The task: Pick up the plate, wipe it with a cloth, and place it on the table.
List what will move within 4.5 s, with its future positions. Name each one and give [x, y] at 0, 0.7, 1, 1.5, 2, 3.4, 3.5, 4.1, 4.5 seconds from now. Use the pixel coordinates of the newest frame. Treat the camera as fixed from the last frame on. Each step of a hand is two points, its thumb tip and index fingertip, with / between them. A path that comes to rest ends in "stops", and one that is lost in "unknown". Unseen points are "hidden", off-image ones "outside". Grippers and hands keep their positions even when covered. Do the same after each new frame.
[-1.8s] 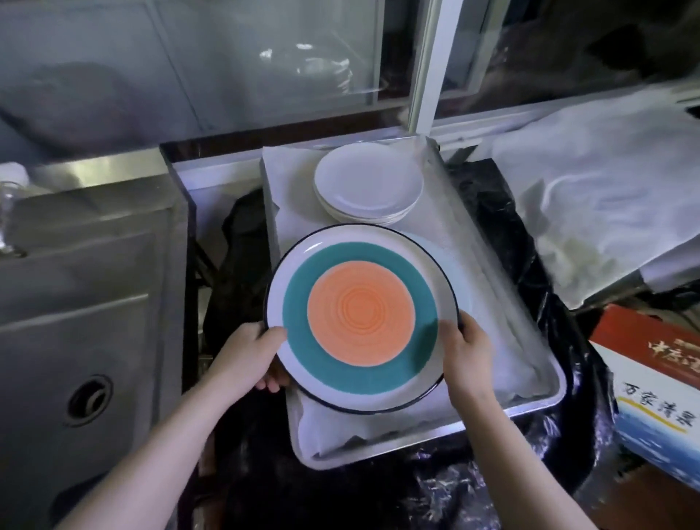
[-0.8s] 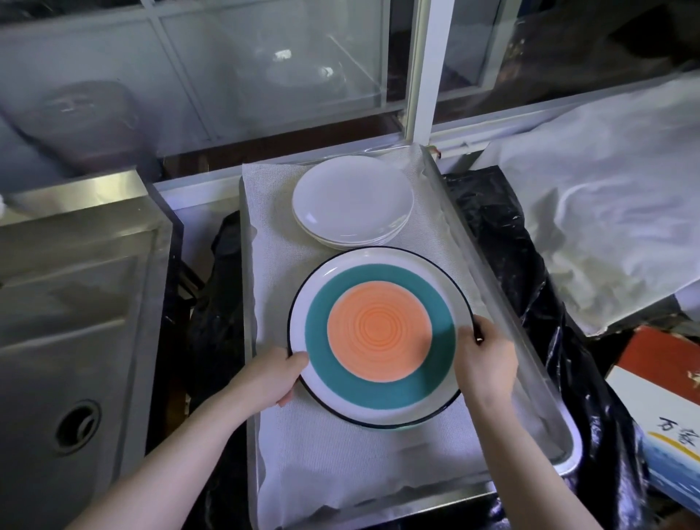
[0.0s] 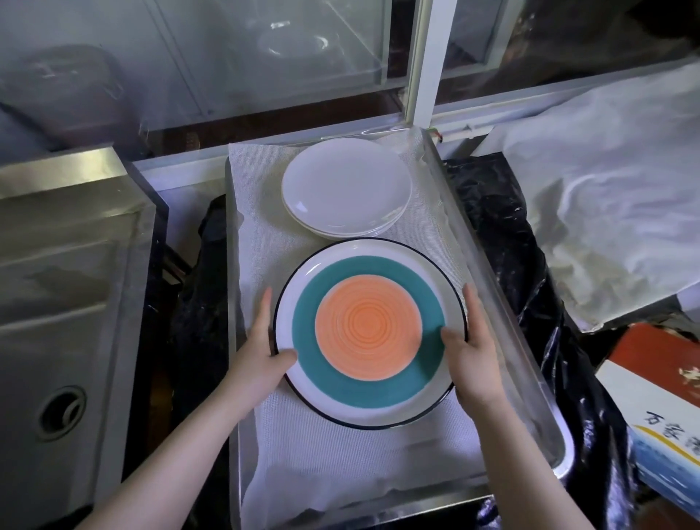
teal and orange plate: [369, 330] [359, 371] [358, 444] hidden hidden hidden hidden hidden hidden
left hand: [296, 349]/[270, 283] [269, 393]/[281, 323] [248, 438]/[261, 376] outside unknown
right hand: [446, 330]/[463, 283] [449, 382]/[468, 326] [479, 482]/[519, 421] unknown

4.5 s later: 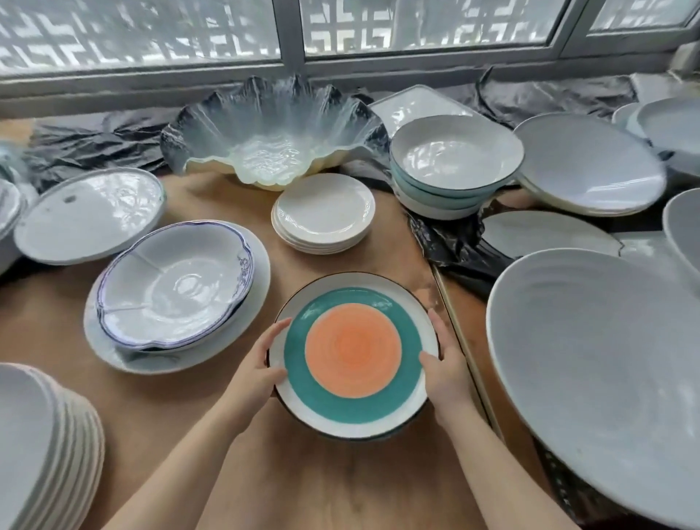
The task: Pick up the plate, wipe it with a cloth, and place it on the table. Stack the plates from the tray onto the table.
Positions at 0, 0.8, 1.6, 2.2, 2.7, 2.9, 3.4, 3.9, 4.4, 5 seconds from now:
teal and orange plate: [353, 353] [362, 305] [343, 416] hidden hidden hidden hidden hidden hidden hidden
pale blue deep plate: [370, 494] [370, 377] [357, 490] hidden hidden hidden hidden hidden hidden hidden
left hand: [286, 380]/[294, 322] [306, 328]/[308, 281] [3, 412]/outside unknown
right hand: [420, 354]/[424, 311] [429, 308]/[434, 272] [198, 321]/[153, 295] unknown

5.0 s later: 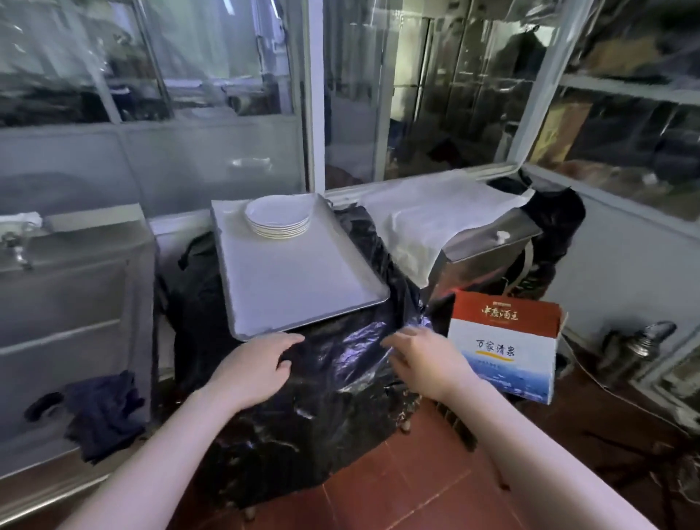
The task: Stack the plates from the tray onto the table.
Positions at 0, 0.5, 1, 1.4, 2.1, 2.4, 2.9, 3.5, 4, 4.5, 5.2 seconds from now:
small stack of white plates: [278, 210] [278, 210] [278, 210] [279, 216] [265, 209] [243, 203] [90, 284] hidden hidden hidden hidden
left hand: [288, 356]/[304, 330] [254, 236]/[261, 228] [243, 216]/[241, 212] [252, 214]/[251, 216] [241, 204]/[235, 201] [223, 199]/[213, 176] [31, 311]/outside unknown
right hand: [392, 353]/[382, 344] [327, 247]/[320, 241] [314, 206]/[313, 204] [304, 207]/[307, 207] [284, 198]/[284, 181] [260, 192]/[255, 174] [123, 236]/[94, 203] unknown

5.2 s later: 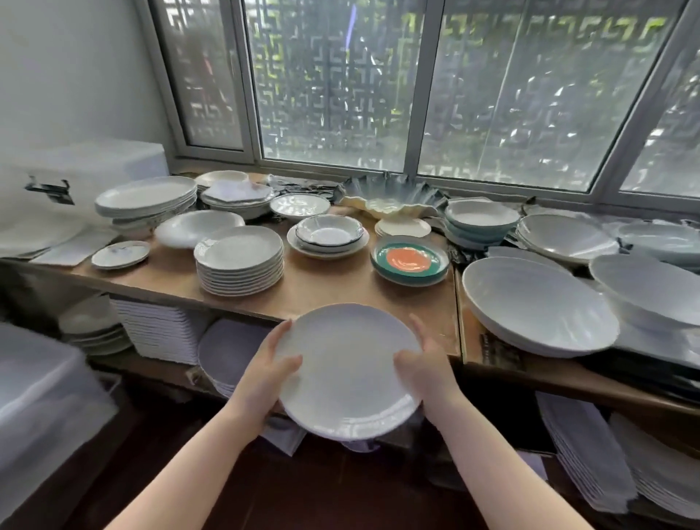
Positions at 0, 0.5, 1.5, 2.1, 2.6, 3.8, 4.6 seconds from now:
small stack of white plates: [348, 370] [329, 300] [337, 288] [334, 274] [334, 274] hidden hidden
left hand: [305, 358]/[295, 320] [303, 297]/[309, 296] [313, 292]/[300, 294] [290, 281]/[288, 265] [158, 371]/[139, 359] unknown
right hand: [400, 354]/[406, 314] [361, 306]/[360, 299] [360, 286]/[360, 283] [321, 262]/[313, 258] [191, 333]/[174, 336] unknown

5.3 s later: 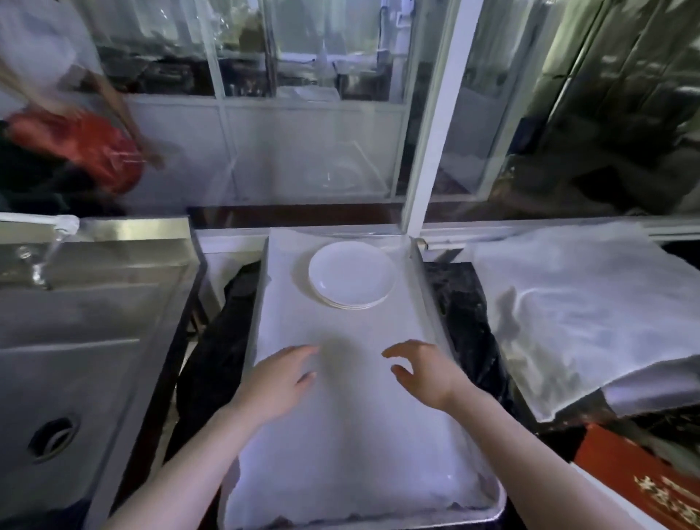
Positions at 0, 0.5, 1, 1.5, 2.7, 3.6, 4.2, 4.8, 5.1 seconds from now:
small stack of white plates: [351, 274] [351, 274] [352, 277] [354, 277] outside hidden hidden hidden hidden
left hand: [311, 369]/[315, 342] [318, 284]/[305, 272] [323, 275]/[318, 271] [327, 276]/[322, 264] outside unknown
right hand: [395, 365]/[382, 352] [391, 288]/[399, 270] [382, 275]/[390, 262] [383, 281]/[386, 264] outside unknown

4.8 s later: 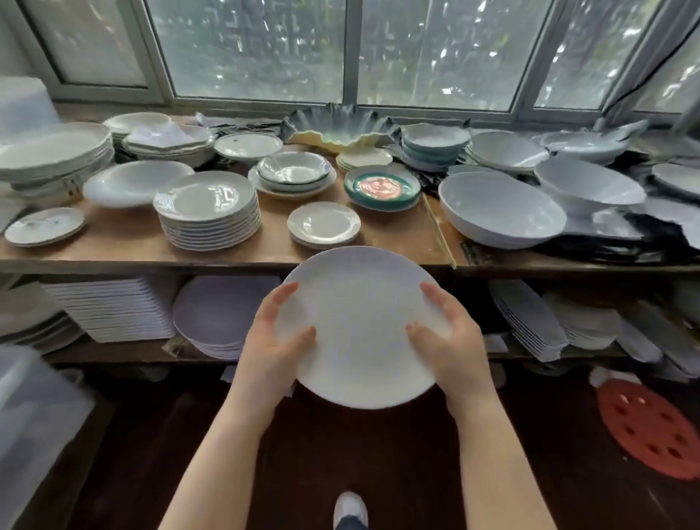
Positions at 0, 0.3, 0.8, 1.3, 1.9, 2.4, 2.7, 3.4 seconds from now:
small stack of white plates: [363, 327] [326, 234] [316, 209] [324, 218] stops
left hand: [313, 327]/[301, 280] [292, 236]/[280, 206] [292, 207]/[287, 202] [303, 221]/[302, 215] [309, 215]/[293, 229] [308, 218]/[282, 229] [308, 220]/[281, 230] [305, 212]/[293, 219]
right hand: [409, 321]/[422, 279] [359, 234]/[364, 204] [340, 210]/[344, 202] [344, 214]/[346, 208] [346, 211]/[346, 207] [344, 213]/[345, 209] [346, 214]/[345, 208] [345, 211]/[357, 208]

